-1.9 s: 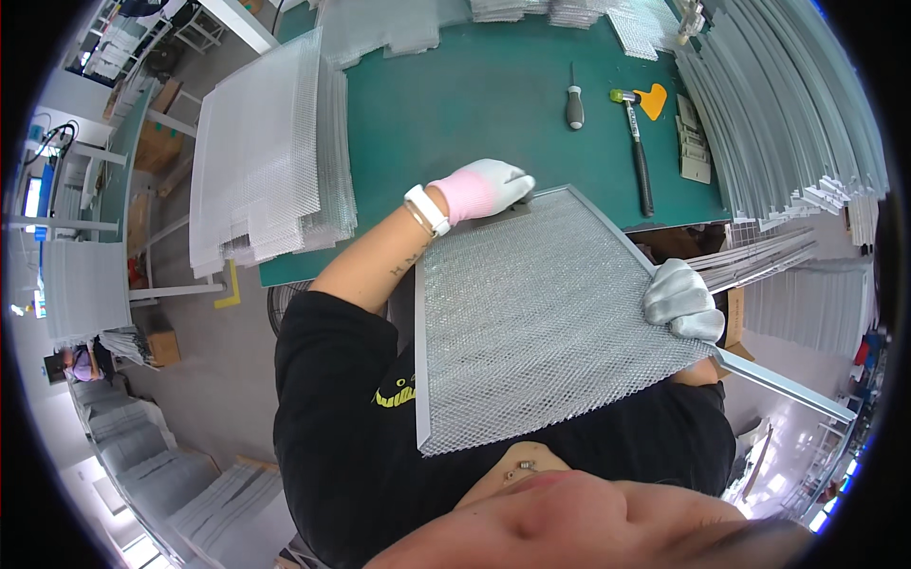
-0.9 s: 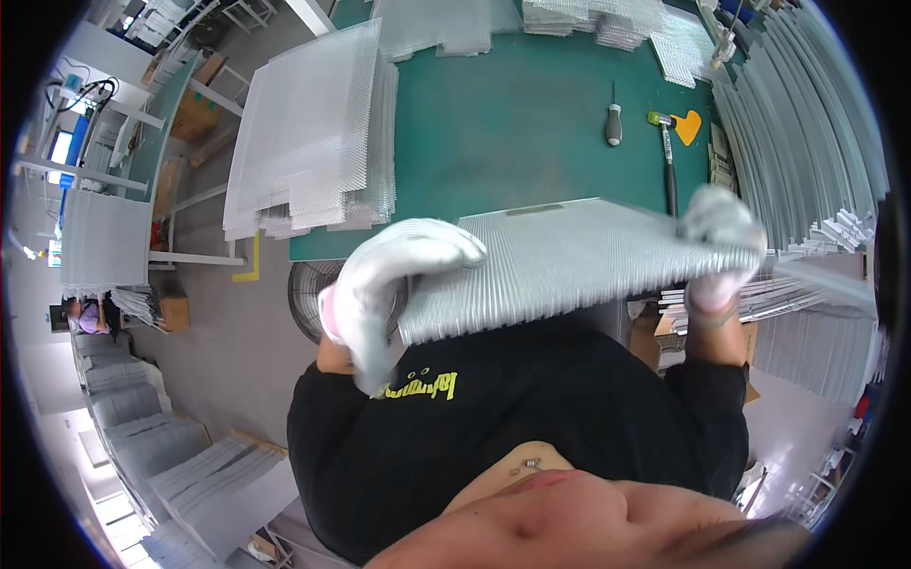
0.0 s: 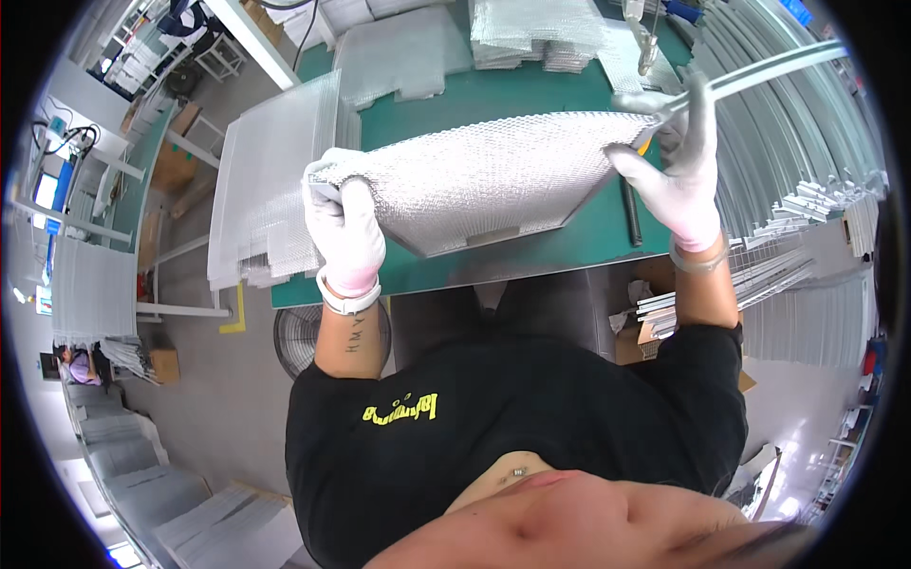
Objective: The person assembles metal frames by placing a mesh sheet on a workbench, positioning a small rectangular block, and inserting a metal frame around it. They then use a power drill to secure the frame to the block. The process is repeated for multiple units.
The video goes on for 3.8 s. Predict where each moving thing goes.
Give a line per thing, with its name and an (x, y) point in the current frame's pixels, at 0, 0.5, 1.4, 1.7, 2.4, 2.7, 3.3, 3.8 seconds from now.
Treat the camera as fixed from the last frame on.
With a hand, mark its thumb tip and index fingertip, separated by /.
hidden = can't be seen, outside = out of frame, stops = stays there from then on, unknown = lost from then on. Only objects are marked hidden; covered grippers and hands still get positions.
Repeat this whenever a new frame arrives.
metal-framed mesh filter panel: (491, 182) (498, 193) (445, 229) (447, 213) (455, 211) (491, 164) stops
mallet with yellow tip and black grip: (631, 206) (631, 206) (631, 206) (631, 206) (631, 206) (621, 173) (770, 189) (702, 186)
left hand: (355, 183)/(350, 168) (366, 201)/(361, 188) (395, 211)/(305, 201) (388, 186)/(329, 172) (349, 190)/(329, 167) (361, 118)/(328, 73) (637, 192)/(639, 129) (634, 165)/(631, 119)
right hand: (613, 156)/(685, 68) (631, 152)/(658, 70) (520, 190)/(453, 177) (525, 167)/(447, 151) (598, 116)/(553, 75) (626, 199)/(636, 174) (763, 246)/(779, 190) (708, 243)/(708, 192)

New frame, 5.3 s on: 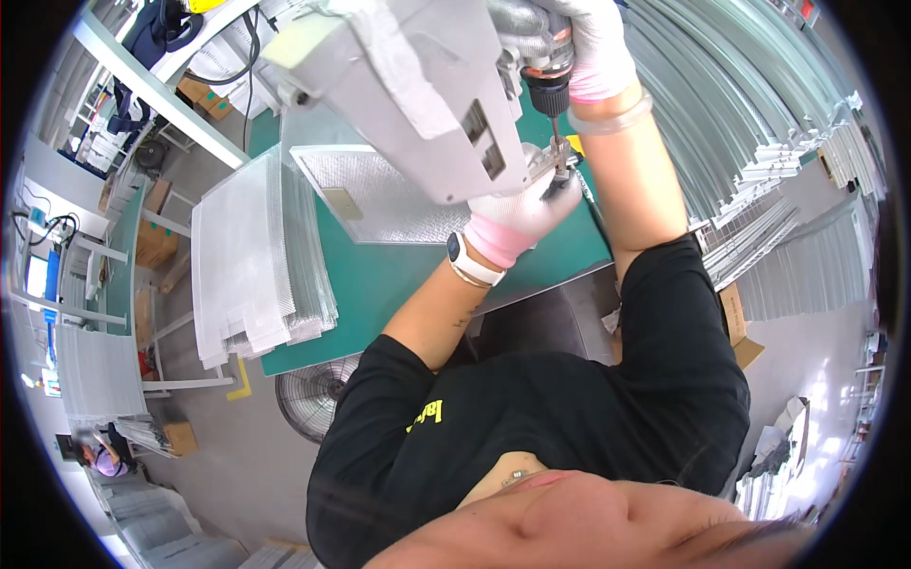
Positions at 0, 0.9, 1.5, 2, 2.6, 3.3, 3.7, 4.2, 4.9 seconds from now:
metal-framed mesh filter panel: (406, 202) (407, 214) (446, 304) (523, 332) (525, 343) (554, 345) (527, 340) (502, 327) hidden
power drill with gray screw feeder: (455, 78) (517, 64) (508, 69) (488, 125) (476, 158) (504, 214) (531, 108) (679, 23) outside
left hand: (563, 176)/(559, 171) (560, 211)/(556, 200) (418, 319)/(398, 294) (495, 309)/(480, 294) (504, 325)/(487, 316) (526, 329)/(534, 300) (505, 317)/(493, 296) (489, 304)/(468, 284) (267, 298)/(254, 282)
right hand: outside outside outside (541, 21)/(512, 68) (547, 63)/(498, 99) (534, 236)/(435, 158) (618, 46)/(535, 22) (535, 186)/(510, 38) unknown

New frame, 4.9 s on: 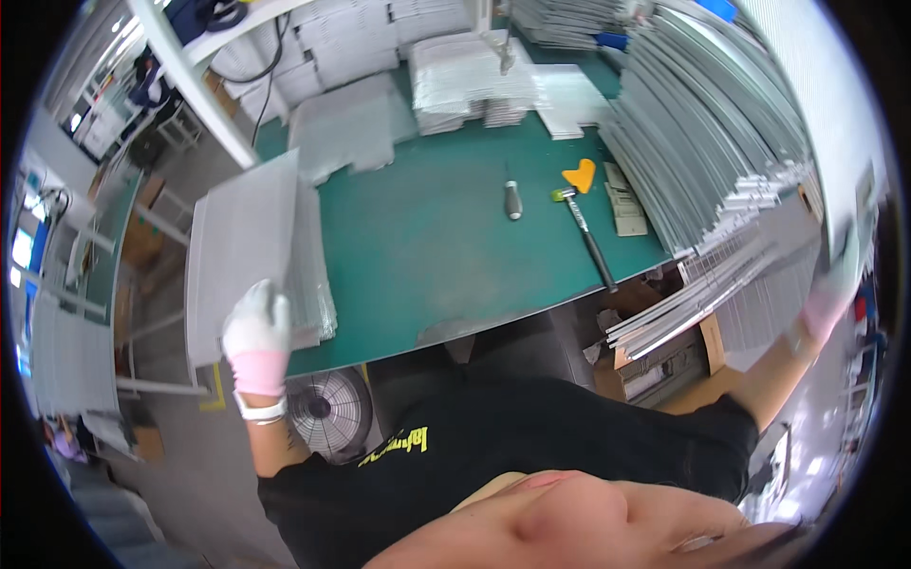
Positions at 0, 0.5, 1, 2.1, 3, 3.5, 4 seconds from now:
notched metal mesh sheet: (245, 249) (342, 237) (420, 278) stops
left hand: (272, 298)/(259, 281) (458, 355)/(455, 307) (444, 393)/(453, 382) (309, 436)/(289, 434) (320, 433)/(299, 428) (331, 427)/(310, 422) (383, 425)/(376, 423)
right hand: (851, 221)/(864, 204) (788, 142)/(794, 128) (477, 298)/(460, 279) (486, 292)/(465, 275) (488, 292)/(466, 274) (486, 292)/(466, 275) (451, 245)/(445, 233)

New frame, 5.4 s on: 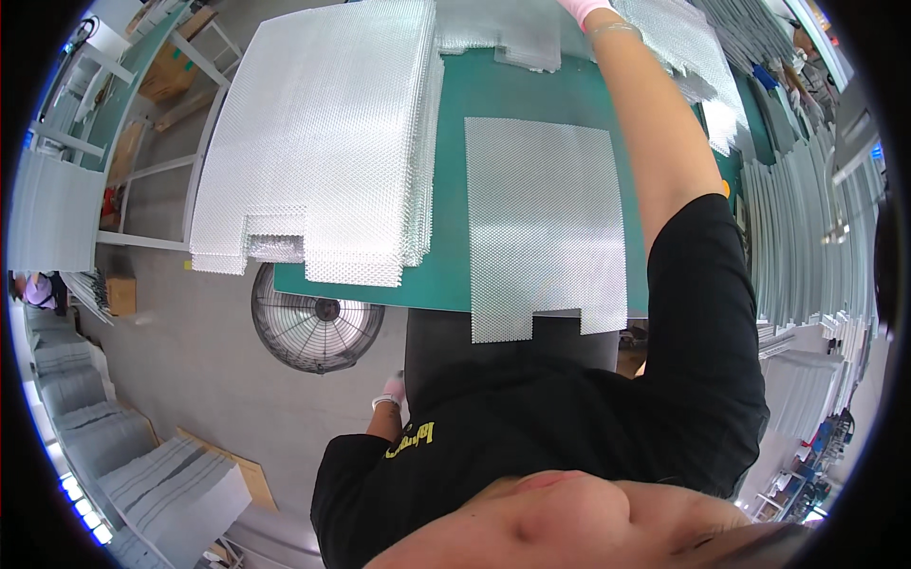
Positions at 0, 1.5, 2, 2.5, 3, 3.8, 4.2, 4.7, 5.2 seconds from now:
notched metal mesh sheet: (498, 26) (556, 220) (541, 224) (541, 225) (554, 202) (554, 202) (554, 202) (554, 202) hidden
notched metal mesh sheet: hidden hidden hidden hidden (653, 44) (678, 47) (649, 115) (558, 196) (547, 200)
left hand: (410, 378)/(408, 373) (498, 291)/(459, 245) (489, 279)/(456, 236) (483, 280)/(460, 233) (500, 244)/(483, 187) (525, 282)/(500, 223) (511, 280)/(494, 191) (495, 270)/(479, 221) (485, 260)/(473, 218)
right hand: outside (622, 290)/(637, 250) (594, 278)/(610, 242) (606, 265)/(616, 234) (708, 72)/(723, 59) (757, 43)/(753, 23) (734, 191)/(746, 121) (619, 266)/(650, 204) (605, 261)/(621, 217)

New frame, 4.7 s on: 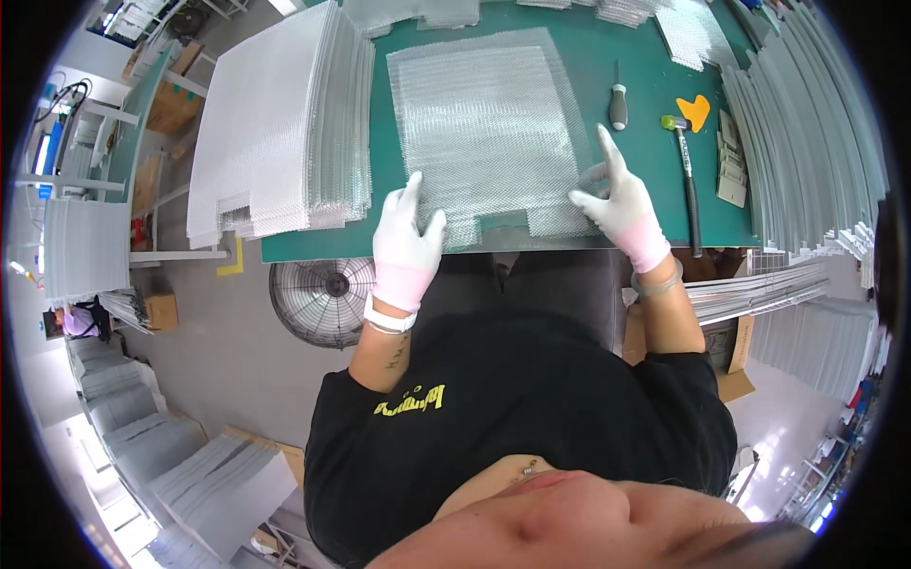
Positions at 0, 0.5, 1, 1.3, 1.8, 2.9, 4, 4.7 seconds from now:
notched metal mesh sheet: (413, 11) (413, 11) (413, 11) outside outside outside (491, 121) (486, 141)
left hand: (440, 216)/(415, 172) (437, 210)/(418, 172) (440, 209)/(436, 175) (457, 211)/(443, 181) (458, 215)/(445, 184) (457, 208)/(443, 172) (447, 207)/(392, 161) (449, 211)/(401, 170)
right hand: (575, 198)/(600, 128) (564, 197)/(576, 148) (558, 112)/(553, 95) outside outside outside (577, 200)/(587, 158) (561, 199)/(567, 165)

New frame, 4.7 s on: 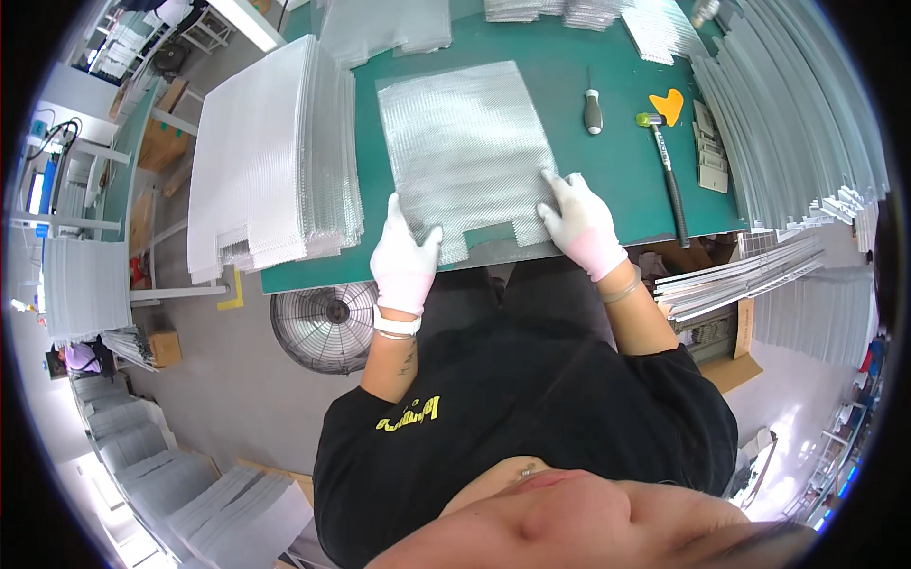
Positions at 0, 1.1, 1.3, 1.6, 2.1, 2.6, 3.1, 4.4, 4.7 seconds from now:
notched metal mesh sheet: hidden (644, 17) (646, 17) (659, 10) (476, 104) (469, 144) (472, 144) (477, 162) (475, 175)
left hand: (439, 231)/(389, 195) (427, 237)/(404, 186) (429, 250)/(401, 201) (470, 249)/(461, 207) (418, 208)/(378, 173) (449, 223)/(411, 183) (445, 219)/(407, 178) (442, 266)/(457, 256) (462, 270)/(479, 269)
right hand: (546, 208)/(548, 174) (650, 19)/(664, 23) outside/(700, 13) (660, 15)/(706, 11) (587, 192)/(615, 130) (547, 196)/(560, 151) (543, 194)/(551, 161) (492, 287)/(460, 229) (496, 312)/(491, 274)

